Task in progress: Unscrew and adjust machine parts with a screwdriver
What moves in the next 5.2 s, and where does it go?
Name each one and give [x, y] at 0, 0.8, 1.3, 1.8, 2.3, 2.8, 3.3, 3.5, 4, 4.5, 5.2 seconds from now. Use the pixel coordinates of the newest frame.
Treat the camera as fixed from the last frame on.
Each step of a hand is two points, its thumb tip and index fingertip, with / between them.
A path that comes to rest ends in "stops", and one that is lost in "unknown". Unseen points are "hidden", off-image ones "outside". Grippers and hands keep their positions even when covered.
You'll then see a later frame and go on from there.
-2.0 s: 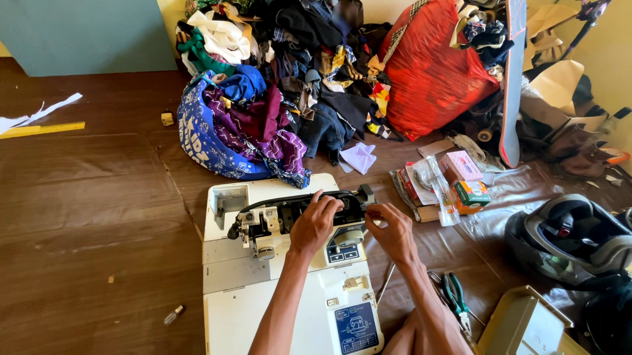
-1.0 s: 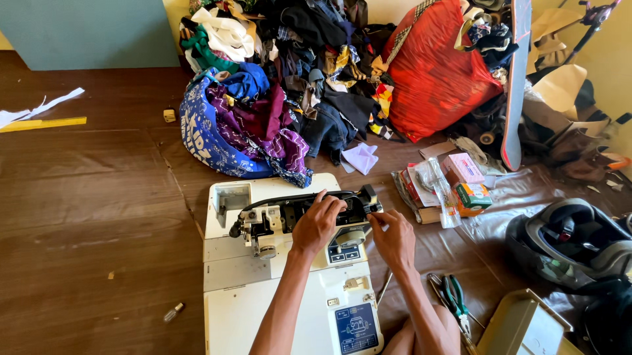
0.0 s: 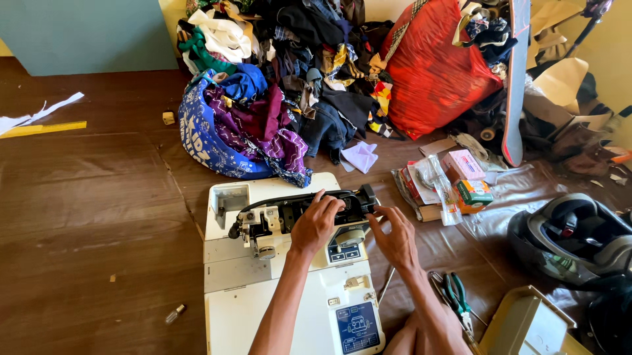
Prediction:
left hand: [345, 209]/[343, 207] [346, 209]/[343, 207] [346, 210]/[344, 207] [382, 229]/[378, 230] [523, 343]/[522, 340] outside [519, 318]/[520, 316] [480, 276]/[483, 276] [369, 198]/[368, 188] [345, 203]/[348, 194] [348, 196]/[347, 185]
right hand: [371, 219]/[372, 211] [374, 219]/[369, 213] [368, 222]/[365, 216] [404, 240]/[411, 230] outside outside [570, 342]/[561, 335] [513, 284]/[507, 279] [382, 210]/[381, 183] [372, 212]/[362, 184] [370, 203]/[352, 195]

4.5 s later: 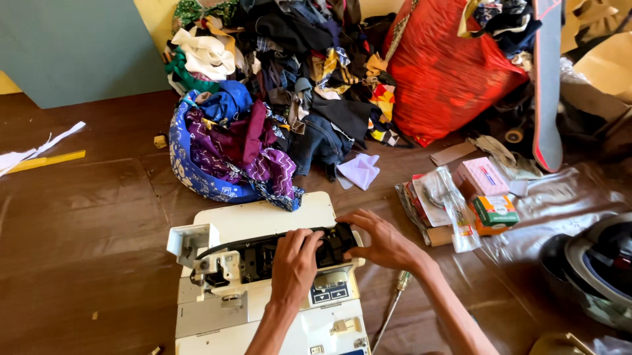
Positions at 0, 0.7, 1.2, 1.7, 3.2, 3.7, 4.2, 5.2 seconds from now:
black bobbin winder assembly: [342, 238] [335, 233] [336, 241] [330, 242] [326, 232] [323, 234] [322, 237] [329, 240]
left hand: [318, 242]/[319, 232] [317, 236]/[315, 223] [319, 246]/[318, 232] [308, 230]/[309, 225] [304, 232]/[303, 228] [306, 228]/[305, 229] [300, 227]/[304, 225] [331, 246]/[316, 211]
right hand: [346, 255]/[335, 220] [344, 245]/[327, 231] [336, 261]/[328, 233] [330, 265]/[331, 235] [322, 246]/[324, 227] [320, 250]/[327, 228] [313, 265]/[327, 237] [316, 267]/[335, 223]

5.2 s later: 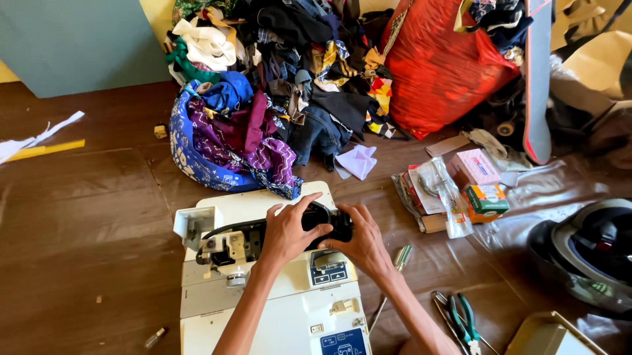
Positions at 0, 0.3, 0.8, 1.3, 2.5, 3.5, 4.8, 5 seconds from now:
black bobbin winder assembly: [332, 222] [339, 220] [340, 218] [337, 220] [326, 217] [324, 206] stops
left hand: [335, 225]/[320, 194] [339, 224]/[327, 193] [338, 225]/[324, 190] [324, 212]/[322, 200] [304, 215]/[305, 213] [312, 214]/[316, 215] [322, 213]/[325, 196] [323, 212]/[330, 196]
right hand: [320, 246]/[337, 205] [352, 214]/[343, 207] [346, 213]/[340, 215] [348, 241]/[340, 207] [328, 234]/[327, 207] [326, 213]/[329, 195] [322, 193]/[328, 200] [322, 196]/[331, 202]

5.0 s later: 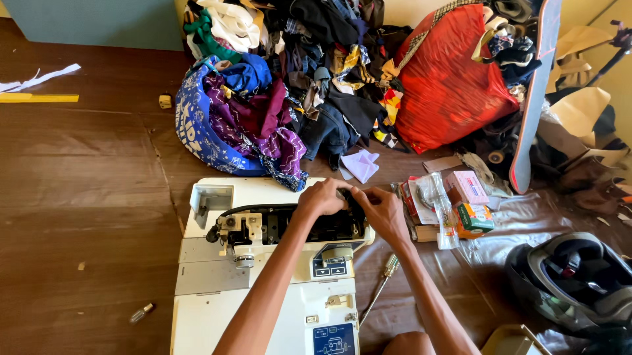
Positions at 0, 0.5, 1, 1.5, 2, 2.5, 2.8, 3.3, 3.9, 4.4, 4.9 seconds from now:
green-handled screwdriver: [383, 280] [383, 280] [383, 280] [383, 280] [383, 280] [383, 280] [383, 280] [383, 280] [383, 280] [383, 280] [430, 226]
black bobbin winder assembly: [348, 198] [355, 202] [355, 204] [358, 203] [358, 202] [358, 203] [358, 204] [358, 204] [359, 205] [362, 204] [369, 203]
left hand: [348, 207]/[353, 193] [343, 206]/[354, 189] [343, 214]/[351, 187] [351, 210]/[353, 201] [353, 206]/[356, 200] [351, 205]/[356, 201] [349, 206]/[351, 202] [352, 204]/[353, 205] [352, 206]/[355, 201] [356, 205]/[360, 197] [365, 203]/[365, 198]
right hand: [352, 192]/[356, 199] [369, 192]/[360, 206] [356, 218]/[359, 197] [357, 213]/[364, 199] [358, 214]/[362, 200] [368, 203]/[362, 209] [367, 196]/[366, 203] [362, 203]/[368, 208] [361, 199]/[367, 209] [389, 241]/[404, 240] [434, 221]/[445, 214]

